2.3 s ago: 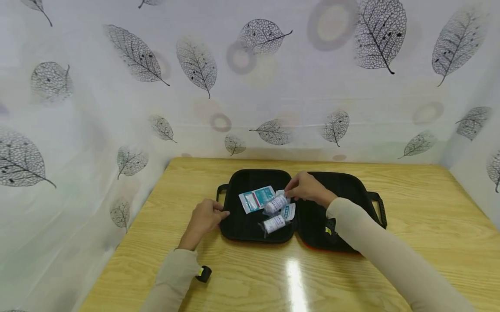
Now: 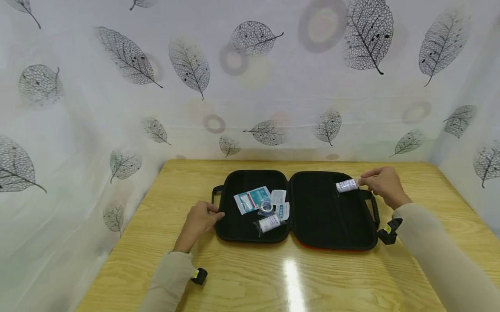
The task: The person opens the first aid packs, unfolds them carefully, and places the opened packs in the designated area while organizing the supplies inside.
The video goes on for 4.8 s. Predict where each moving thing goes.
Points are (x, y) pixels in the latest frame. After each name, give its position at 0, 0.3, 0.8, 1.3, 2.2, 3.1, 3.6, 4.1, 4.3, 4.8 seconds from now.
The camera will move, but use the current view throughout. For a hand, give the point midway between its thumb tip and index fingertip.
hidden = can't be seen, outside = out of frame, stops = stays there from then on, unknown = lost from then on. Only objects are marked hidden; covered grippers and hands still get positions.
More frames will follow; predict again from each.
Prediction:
wrapped white bandage roll: (347, 185) (341, 187) (334, 186) (318, 191) stops
right hand: (359, 180) (352, 183) (344, 186) (332, 187) (317, 188) (283, 217) (280, 222) (277, 224) (276, 225) (277, 219)

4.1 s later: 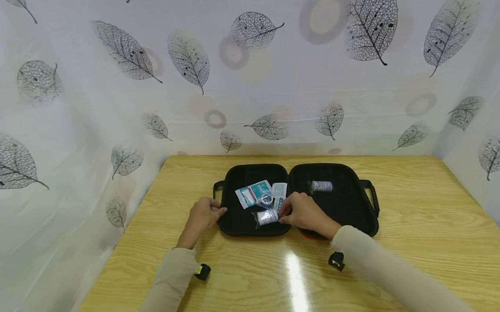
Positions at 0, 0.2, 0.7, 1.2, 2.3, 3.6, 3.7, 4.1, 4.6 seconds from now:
wrapped white bandage roll: (266, 217) (265, 217) (266, 215) (276, 206) (347, 186) (353, 193) (350, 195) (336, 197) (327, 197)
right hand: (279, 219) (278, 220) (279, 214) (290, 203) (360, 185) (364, 193) (361, 195) (348, 199) (341, 200)

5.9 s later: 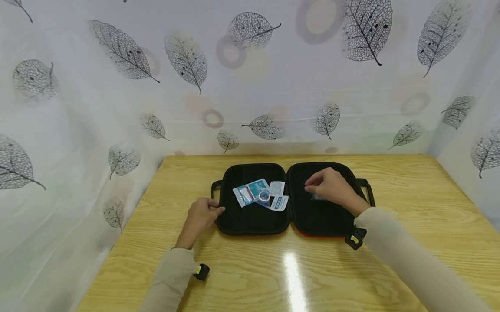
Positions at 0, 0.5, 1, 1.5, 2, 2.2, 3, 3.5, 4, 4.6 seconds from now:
white wipe sachet with blue label: (279, 204) (279, 204) (279, 204) (278, 204) (278, 205) (279, 205) (307, 192) (343, 193) (354, 202) (340, 209)
right hand: (306, 188) (287, 197) (287, 198) (286, 198) (287, 199) (288, 199) (317, 187) (352, 188) (364, 197) (350, 205)

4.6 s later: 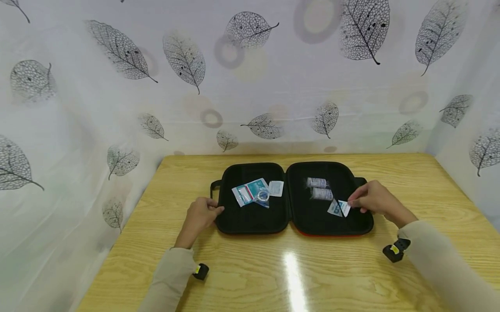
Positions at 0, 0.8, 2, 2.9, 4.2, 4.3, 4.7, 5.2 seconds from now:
white wipe sachet with blue label: (339, 208) (328, 210) stops
teal and white flat packet: (250, 192) (250, 192) (250, 192) (253, 189) (225, 176) (224, 177) (228, 180) (237, 179)
left hand: (219, 208) (220, 208) (220, 195) (238, 192) (207, 175) (207, 176) (213, 177) (220, 177)
right hand: (349, 204) (341, 210) (365, 205) stops

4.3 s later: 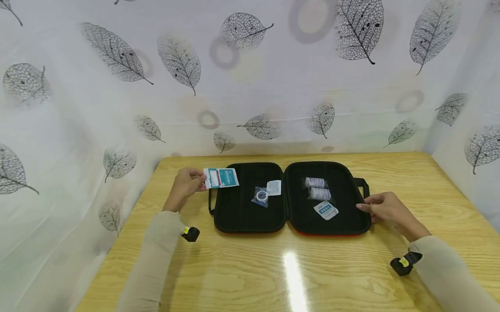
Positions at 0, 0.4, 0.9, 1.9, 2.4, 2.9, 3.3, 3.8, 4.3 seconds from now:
teal and white flat packet: (221, 178) (225, 182) (233, 179) (256, 179) stops
left hand: (204, 177) (210, 178) (217, 178) (238, 178) (236, 179) (249, 185) (256, 187) (257, 189) (249, 184)

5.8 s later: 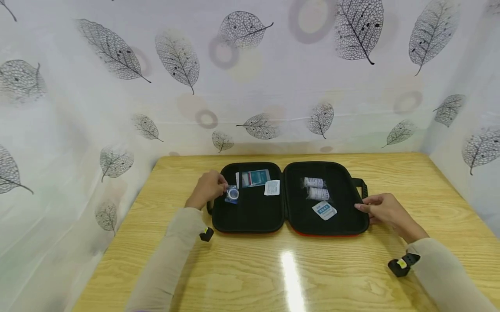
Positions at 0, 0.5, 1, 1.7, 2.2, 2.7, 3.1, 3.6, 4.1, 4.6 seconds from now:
tape roll in clear wrapper: (233, 194) (240, 197) (246, 198) stops
small white square sachet: (272, 188) (272, 188) (272, 188) (272, 188) (272, 188) (271, 193) (271, 193) (265, 189) (239, 189) (225, 209)
left hand: (226, 187) (233, 189) (238, 189) (249, 178) (266, 180) (268, 186) (268, 191) (258, 184) (231, 189) (216, 210)

